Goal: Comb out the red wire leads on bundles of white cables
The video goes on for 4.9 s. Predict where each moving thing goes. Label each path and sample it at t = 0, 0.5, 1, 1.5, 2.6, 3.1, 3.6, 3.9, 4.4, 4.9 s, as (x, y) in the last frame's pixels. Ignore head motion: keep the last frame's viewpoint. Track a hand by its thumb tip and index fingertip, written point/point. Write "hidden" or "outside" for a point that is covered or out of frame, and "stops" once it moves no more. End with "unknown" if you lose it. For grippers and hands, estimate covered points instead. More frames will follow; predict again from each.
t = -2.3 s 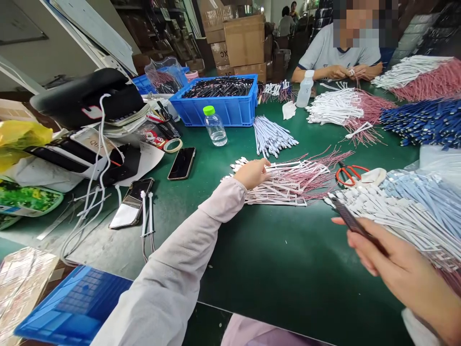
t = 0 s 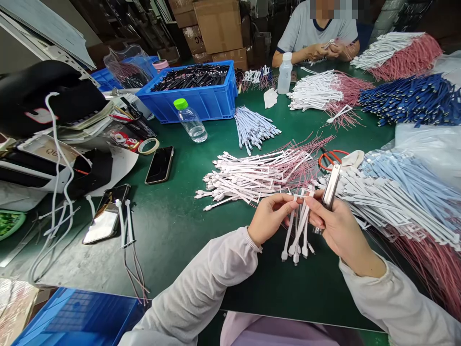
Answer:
dark metal thread snips: (331, 189) (321, 193) (308, 198) (306, 198) (296, 217) (307, 217) (318, 216) (311, 221) stops
white cable bundle with red leads: (300, 216) (302, 220) (292, 213) (292, 215) (279, 236) (286, 226) (292, 218) (287, 222) stops
left hand: (301, 204)/(299, 206) (299, 201)/(293, 192) (289, 196)/(283, 190) (289, 203)/(288, 192) (246, 163)/(262, 168) (282, 186)/(295, 218) (295, 198)/(300, 198) (286, 191)/(294, 180) (284, 187)/(293, 180) (287, 196)/(293, 174)
right hand: (306, 196)/(310, 200) (298, 204)/(301, 205) (294, 210)/(298, 210) (294, 210)/(296, 212) (279, 225)/(289, 229) unknown

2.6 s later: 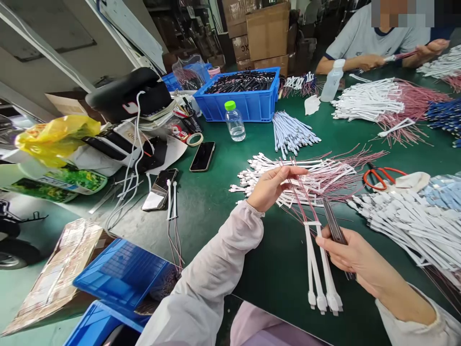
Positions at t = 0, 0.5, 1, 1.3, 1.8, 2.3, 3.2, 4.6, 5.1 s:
dark metal thread snips: (335, 231) (348, 233) (362, 236) (351, 240) (347, 240) (350, 238) (369, 238) hidden hidden
white cable bundle with red leads: (316, 245) (323, 237) (329, 230) (325, 233) (323, 236) (325, 237) (333, 232) (328, 234) hidden
left hand: (292, 167)/(306, 174) (324, 196)/(334, 231) (340, 211)/(342, 212) (333, 200)/(339, 191) (329, 197)/(338, 192) (334, 206)/(338, 185) (341, 221)/(347, 204) (334, 206)/(340, 194) (273, 201)/(280, 193)

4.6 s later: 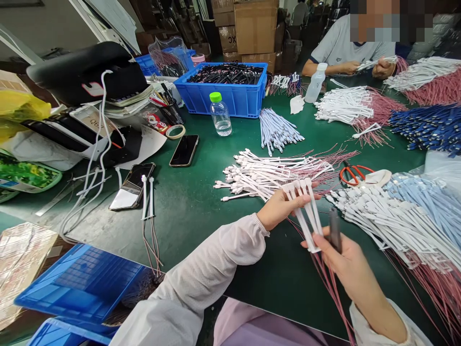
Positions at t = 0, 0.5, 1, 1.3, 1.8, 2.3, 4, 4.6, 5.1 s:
dark metal thread snips: hidden hidden (389, 237) (347, 208) (348, 209) (339, 211) (367, 222) hidden hidden
white cable bundle with red leads: hidden (263, 193) (297, 205) (317, 224) (315, 225) (316, 231) (320, 204) (294, 193) (301, 219)
left hand: (317, 200)/(321, 189) (259, 197)/(266, 188) (315, 189)/(304, 188) (324, 211)/(311, 216) (324, 217)/(314, 218) (327, 227)/(324, 214) (320, 218)/(320, 234) (306, 189)/(312, 193) (305, 192)/(309, 186)

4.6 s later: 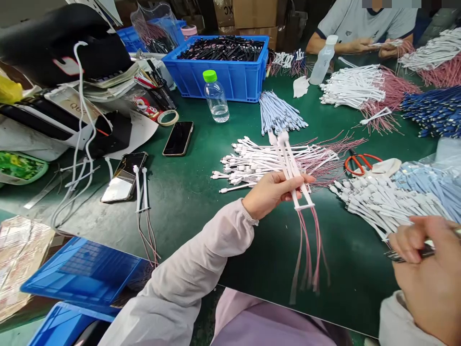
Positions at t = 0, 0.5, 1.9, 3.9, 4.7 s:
dark metal thread snips: hidden hidden (328, 240) hidden (353, 196)
white cable bundle with red leads: (297, 185) (303, 212) (317, 225) hidden hidden
left hand: (311, 180)/(316, 184) (309, 183)/(313, 177) (319, 220)/(335, 200) (281, 163)/(279, 160) (311, 186)/(305, 191)

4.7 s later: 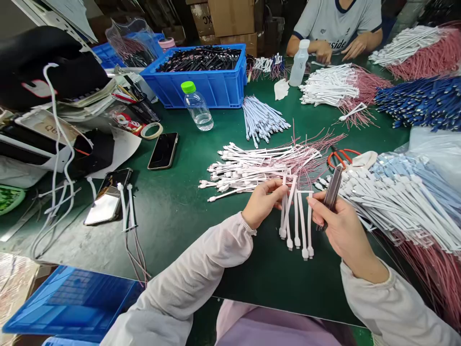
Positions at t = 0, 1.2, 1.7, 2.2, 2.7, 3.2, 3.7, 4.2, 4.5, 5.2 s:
dark metal thread snips: (332, 192) (329, 195) (315, 194) (307, 202) (308, 201) (310, 202) (300, 216) (359, 191) (338, 206) (315, 222)
white cable bundle with red leads: (297, 210) (302, 214) (296, 219) (291, 209) (297, 221) (296, 224) (285, 237) (316, 185) (309, 196) (290, 210)
left hand: (292, 186)/(289, 191) (297, 197)/(298, 191) (302, 199)/(298, 197) (290, 195)/(292, 184) (297, 212)/(299, 200) (290, 192)/(298, 200) (254, 162)/(266, 166) (294, 193)/(306, 202) (299, 192)/(305, 187) (299, 196)/(304, 189)
right hand: (307, 199)/(311, 200) (311, 196)/(317, 207) (301, 206)/(298, 204) (296, 210)/(296, 209) (298, 213)/(297, 210) (295, 211)/(298, 213) (284, 222)/(291, 229) (332, 189)/(337, 191) (312, 205)/(312, 205) (293, 223)/(293, 234)

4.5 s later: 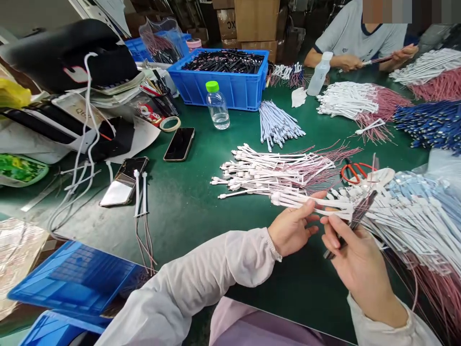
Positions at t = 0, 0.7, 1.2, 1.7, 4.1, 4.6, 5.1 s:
dark metal thread snips: (354, 219) (327, 232) (319, 232) (327, 231) (383, 237) (344, 197) (356, 200)
white cable bundle with red leads: (324, 206) (303, 217) (295, 223) (299, 222) hidden hidden hidden
white cable bundle with red leads: hidden hidden hidden hidden (276, 134) (309, 214) (312, 216)
left hand: (315, 200)/(320, 196) (315, 204)/(319, 198) (305, 190)/(306, 184) (303, 205)/(316, 183) (276, 137)/(272, 138) (318, 204)/(308, 204) (308, 198)/(303, 201)
right hand: (327, 214)/(326, 215) (304, 231)/(303, 242) (301, 235)/(296, 247) (305, 236)/(299, 242) (368, 239)/(358, 226) (319, 206)/(322, 210) (337, 200)/(340, 215)

